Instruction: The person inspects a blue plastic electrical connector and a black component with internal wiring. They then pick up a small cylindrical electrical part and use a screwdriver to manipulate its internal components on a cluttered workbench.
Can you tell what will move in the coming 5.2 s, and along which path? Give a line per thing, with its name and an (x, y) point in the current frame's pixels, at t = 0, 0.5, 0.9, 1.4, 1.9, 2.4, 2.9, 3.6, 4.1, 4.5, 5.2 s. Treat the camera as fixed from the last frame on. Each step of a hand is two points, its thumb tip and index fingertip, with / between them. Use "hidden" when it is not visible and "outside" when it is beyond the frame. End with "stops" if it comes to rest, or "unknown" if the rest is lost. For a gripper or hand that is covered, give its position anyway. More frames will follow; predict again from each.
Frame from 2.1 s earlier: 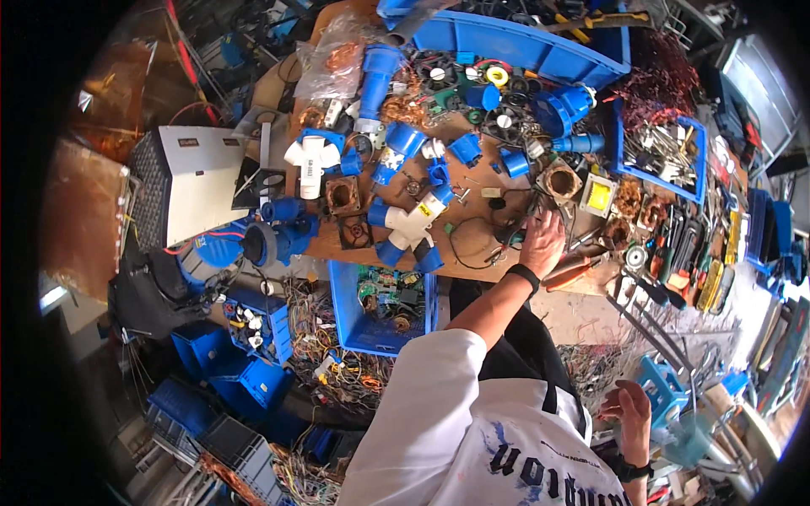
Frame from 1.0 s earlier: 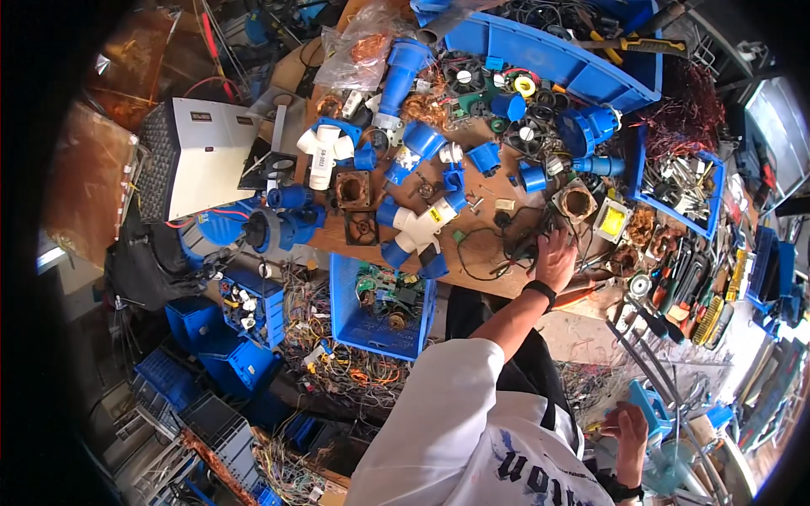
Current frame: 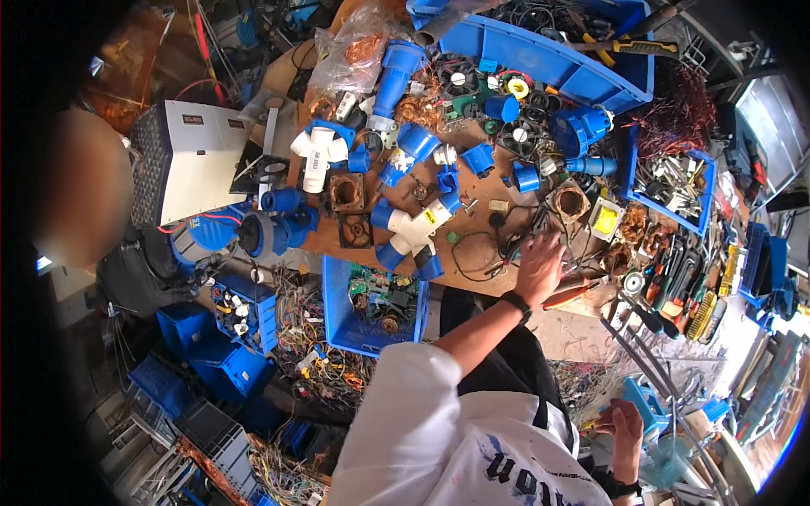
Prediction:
small round motor stator with black arms: (420, 192) (415, 187) (416, 184) (627, 385) (686, 490) (694, 504) outside outside outside outside outside
left hand: (561, 260)/(562, 246) (427, 201)/(420, 184) (422, 198)/(418, 181) (649, 384)/(691, 306) (671, 487)/(703, 488) outside outside outside outside outside outside
right hand: (618, 409)/(614, 403) (610, 409)/(604, 401) (600, 415)/(594, 408) (641, 408)/(639, 390) (685, 499)/(698, 469) (698, 493)/(705, 481) (701, 498)/(708, 491) (701, 502)/(692, 505) outside outside/(694, 501) outside/(696, 499)

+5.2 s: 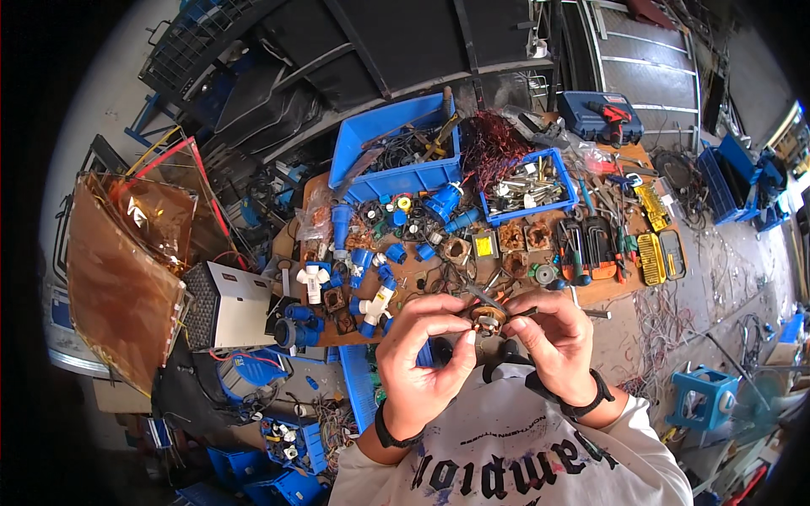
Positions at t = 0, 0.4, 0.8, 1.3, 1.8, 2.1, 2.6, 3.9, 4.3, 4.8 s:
small round motor stator with black arms: (487, 319) (484, 320) (477, 325) (472, 325) (475, 327) (478, 321) (480, 312) (416, 330) (396, 329) (372, 347)
left hand: (469, 333)/(462, 322) (467, 336)/(459, 324) (463, 336)/(453, 328) (452, 334)/(448, 328) (452, 333)/(449, 327) (457, 329)/(453, 323) (456, 321)/(456, 313) (420, 340)/(413, 322) (403, 334)/(404, 329) (376, 350)/(376, 348)
right hand: (511, 323)/(514, 308) (506, 327)/(510, 314) (502, 333)/(505, 320) (492, 343)/(498, 329) (497, 345)/(500, 333) (500, 342)/(499, 329) (501, 337)/(499, 322) (434, 332)/(430, 328) (454, 319)/(450, 319) (471, 309)/(479, 306)

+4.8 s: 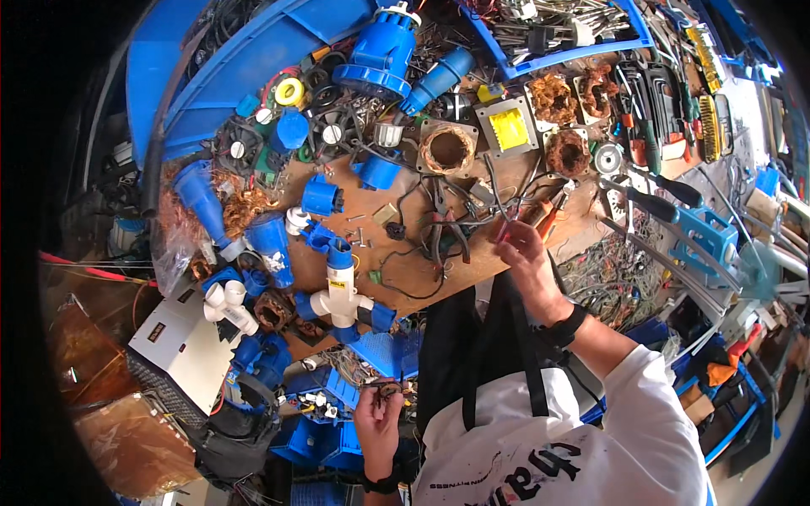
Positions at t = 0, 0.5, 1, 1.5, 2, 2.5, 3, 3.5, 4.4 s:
green-handled flathead screwdriver: (463, 233) (463, 233) (463, 233) (463, 233) (463, 233) (456, 243) (471, 240) (513, 240) hidden
right hand: (500, 244)/(505, 227) (469, 246)/(474, 228) (472, 229)/(465, 219) (470, 239)/(466, 220) (463, 254)/(463, 236) (461, 266)/(467, 244) (474, 275)/(480, 236) (508, 266)/(512, 234) unknown

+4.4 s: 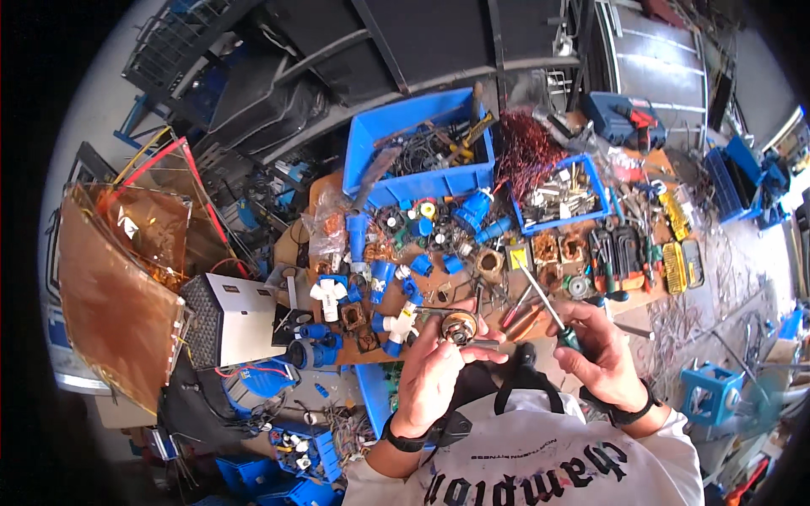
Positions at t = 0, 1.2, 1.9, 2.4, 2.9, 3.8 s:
small round motor stator with black arms: (458, 328) (525, 373) (543, 396) (550, 405) (555, 405) (555, 399)
green-handled flathead screwdriver: (554, 316) (628, 384) (628, 402) (636, 404) (641, 406) (639, 399)
left hand: (442, 345)/(470, 303) (498, 383)/(537, 343) (527, 413)/(554, 356) (539, 420)/(561, 368) (544, 415)/(566, 369) (548, 411)/(569, 372)
right hand: (559, 357)/(554, 312) (640, 406)/(630, 381) (652, 414)/(636, 407) (672, 414)/(652, 410) (679, 412)/(658, 412) (672, 403)/(649, 405)

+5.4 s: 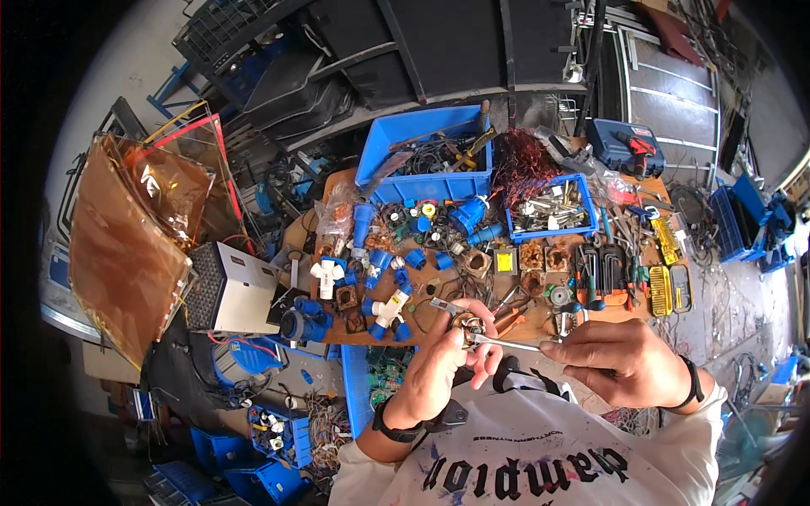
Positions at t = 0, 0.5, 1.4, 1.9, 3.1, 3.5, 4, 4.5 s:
small round motor stator with black arms: (467, 329) (470, 331) (476, 336) (472, 342) (469, 340) (475, 346) (505, 353) (536, 338)
green-handled flathead screwdriver: (548, 350) (551, 354) (554, 353) (555, 361) (557, 374) (554, 354) (540, 332) (567, 317)
left hand: (456, 328)/(489, 317) (458, 329)/(493, 320) (470, 349)/(497, 306) (474, 352)/(475, 295) (505, 370)/(466, 314) (514, 380)/(467, 322) (529, 376)/(495, 317) (548, 402)/(521, 319)
right hand: (575, 370)/(548, 350) (570, 378)/(549, 353) (578, 376)/(555, 355) (571, 387)/(555, 360) (565, 404)/(554, 368) (553, 399)/(547, 356) (528, 380)/(532, 354) (545, 358)/(552, 347)

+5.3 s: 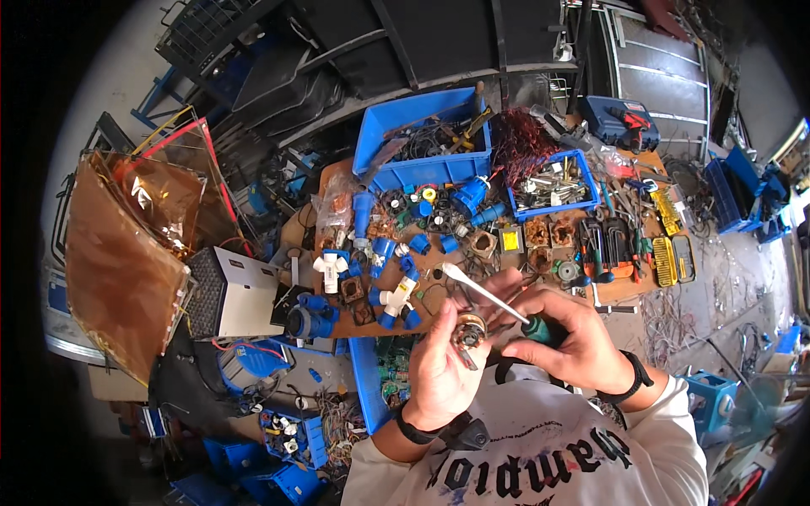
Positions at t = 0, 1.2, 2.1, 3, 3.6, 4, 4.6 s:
small round motor stator with black arms: (468, 331) (363, 308) (364, 313) (361, 324) (368, 329) (369, 325) (370, 320)
green-handled flathead screwdriver: (508, 309) (442, 345) (444, 353) (442, 363) (444, 366) (445, 363) (445, 356)
left hand: (440, 301)/(490, 293) (350, 275)/(361, 291) (350, 280)/(363, 297) (342, 296)/(360, 309) (353, 299)/(371, 312) (357, 297)/(373, 313) (359, 292)/(372, 307)
right hand: (511, 348)/(512, 320) (466, 382)/(438, 343) (474, 388)/(441, 354) (472, 399)/(440, 364) (476, 405)/(444, 367) (467, 402)/(443, 361) (468, 388)/(440, 354)

